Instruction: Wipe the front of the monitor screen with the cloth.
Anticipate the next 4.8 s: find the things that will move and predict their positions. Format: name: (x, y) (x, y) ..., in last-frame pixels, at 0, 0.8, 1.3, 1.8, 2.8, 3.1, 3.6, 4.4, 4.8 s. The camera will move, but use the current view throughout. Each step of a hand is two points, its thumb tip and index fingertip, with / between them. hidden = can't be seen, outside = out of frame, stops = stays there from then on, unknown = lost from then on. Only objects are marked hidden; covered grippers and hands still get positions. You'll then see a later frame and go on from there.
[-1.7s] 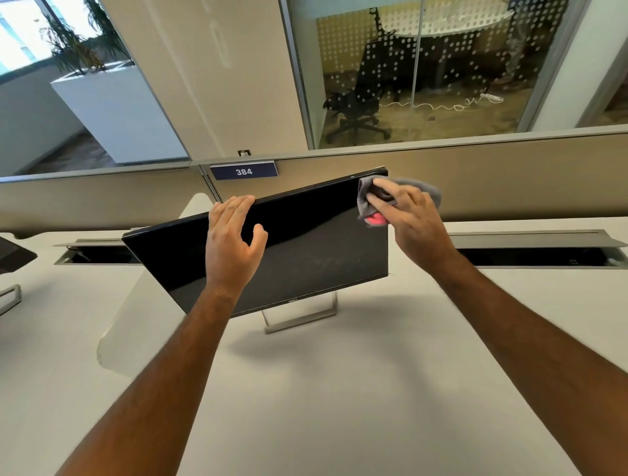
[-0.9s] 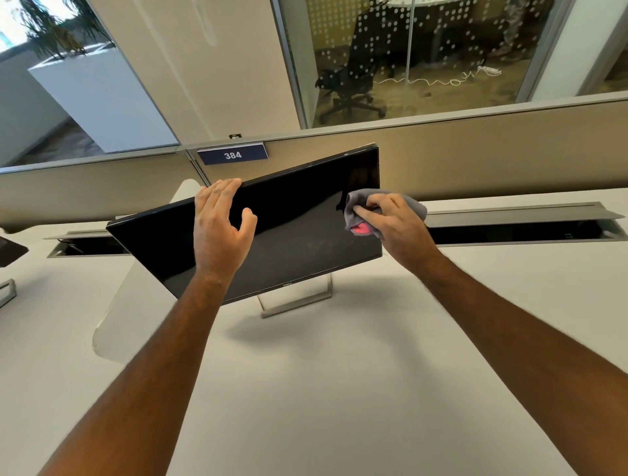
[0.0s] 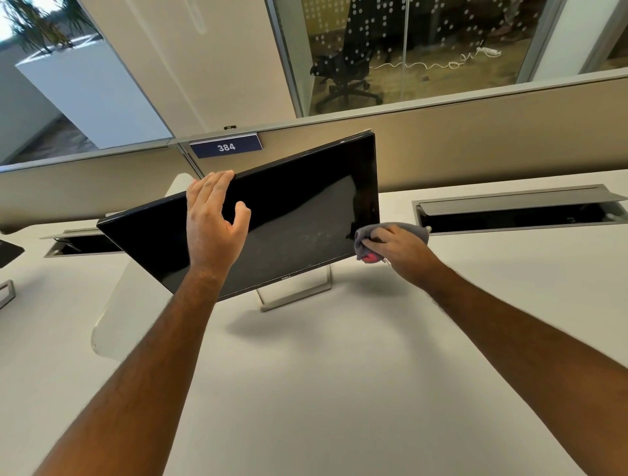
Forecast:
grey cloth with pink tag: (385, 240) (384, 247) (376, 250) (358, 223) (359, 258) (351, 231) (380, 249) (358, 260) (374, 253)
right hand: (378, 243)/(360, 234) (372, 260)/(358, 248) (354, 271)/(341, 261) (344, 242)/(328, 227) (346, 276)/(326, 260) (347, 256)/(325, 235) (369, 274)/(352, 256) (359, 292)/(356, 262) (365, 265)/(360, 248)

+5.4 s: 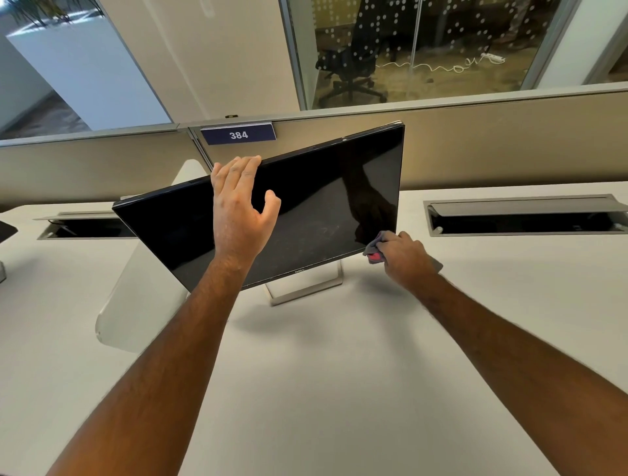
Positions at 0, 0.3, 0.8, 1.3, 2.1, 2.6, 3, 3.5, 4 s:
grey cloth with pink tag: (389, 251) (365, 253) (339, 225) (332, 216) (303, 236) (290, 228) (305, 234) (284, 253) (252, 242)
left hand: (267, 188)/(254, 160) (265, 190)/(253, 160) (265, 190)/(252, 159) (265, 190)/(251, 158) (202, 215)/(191, 177) (196, 215)/(183, 177) (193, 214)/(181, 179) (188, 218)/(181, 178) (146, 219)/(148, 189)
right hand: (379, 263)/(374, 244) (367, 273)/(361, 249) (350, 234)/(341, 222) (340, 231)/(326, 213) (303, 260)/(281, 238) (288, 254)/(268, 229) (302, 258)/(282, 231) (285, 274)/(254, 254) (248, 268)/(225, 244)

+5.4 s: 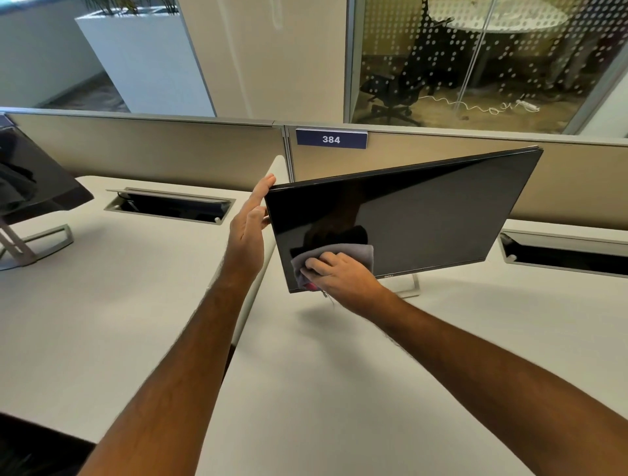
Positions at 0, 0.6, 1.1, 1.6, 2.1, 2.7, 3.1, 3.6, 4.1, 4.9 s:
grey cloth with pink tag: (330, 264) (322, 270) (319, 276) (315, 274) (316, 278) (328, 290) (328, 292) (329, 293) (331, 293) (327, 273)
right hand: (326, 286)/(305, 263) (316, 293)/(296, 269) (311, 300)/(294, 280) (307, 301)/(294, 284) (305, 301)/(293, 280) (308, 307)/(302, 289) (310, 312)/(303, 291) (310, 304)/(305, 294) (313, 310)/(303, 292) (325, 291)/(305, 272)

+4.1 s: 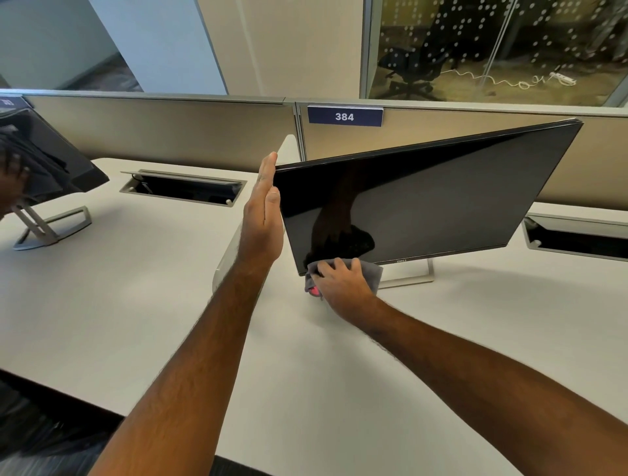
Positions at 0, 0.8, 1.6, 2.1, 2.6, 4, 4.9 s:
grey cloth with pink tag: (341, 277) (337, 256) (356, 269) (358, 261) (371, 246) (381, 253) (394, 263)
left hand: (273, 190)/(270, 160) (275, 188)/(273, 161) (275, 190)/(273, 162) (274, 192)/(273, 162) (275, 192)/(274, 160) (321, 176)/(314, 152) (339, 178)/(327, 151)
right hand: (323, 294)/(313, 275) (335, 275)/(314, 255) (351, 290)/(334, 271) (351, 283)/(337, 262) (373, 274)/(356, 249) (381, 279)/(362, 255) (394, 289)/(375, 267)

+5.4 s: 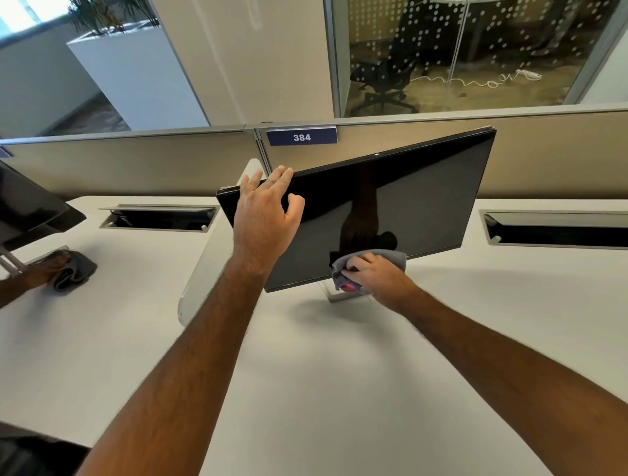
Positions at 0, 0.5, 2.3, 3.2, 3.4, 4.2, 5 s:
grey cloth with pink tag: (366, 268) (375, 251) (422, 241) (437, 249) (460, 240) (416, 257) (419, 257)
left hand: (291, 193)/(286, 171) (319, 185)/(311, 179) (318, 185)/(311, 168) (318, 185)/(311, 167) (319, 184)/(312, 166) (318, 188)/(311, 166) (320, 190)/(312, 166)
right hand: (362, 286)/(342, 269) (376, 271)/(357, 251) (414, 251)/(402, 239) (440, 270)/(438, 245) (463, 260)/(463, 236) (413, 278)/(416, 256) (408, 303)/(420, 263)

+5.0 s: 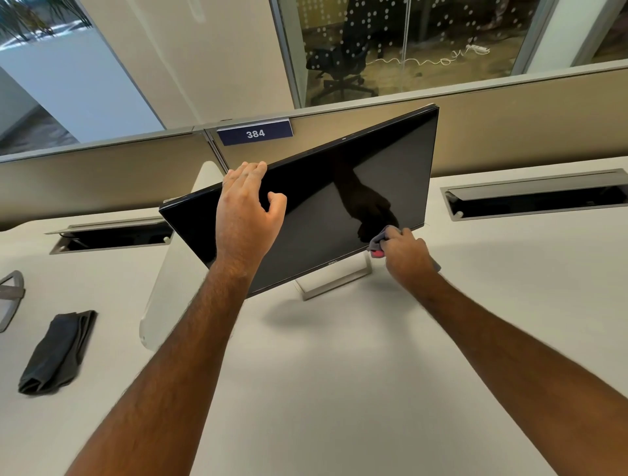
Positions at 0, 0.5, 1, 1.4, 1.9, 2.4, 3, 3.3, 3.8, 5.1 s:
grey cloth with pink tag: (387, 242) (346, 259) (390, 242) (334, 265) (372, 249) (297, 279) (334, 264) (330, 266) (249, 300) (248, 300)
left hand: (271, 189)/(260, 165) (271, 188)/(260, 165) (273, 189)/(260, 164) (273, 190)/(260, 167) (272, 189)/(261, 164) (273, 190)/(259, 166) (190, 216)/(184, 189) (190, 226)/(173, 193) (189, 233)/(170, 198) (186, 230)/(168, 195)
right hand: (380, 291)/(389, 249) (360, 285)/(353, 260) (398, 276)/(392, 246) (348, 295)/(341, 270) (375, 275)/(374, 251) (306, 292)/(303, 277) (341, 278)/(339, 263) (339, 293)/(335, 263) (259, 316)/(254, 295) (259, 325)/(250, 295)

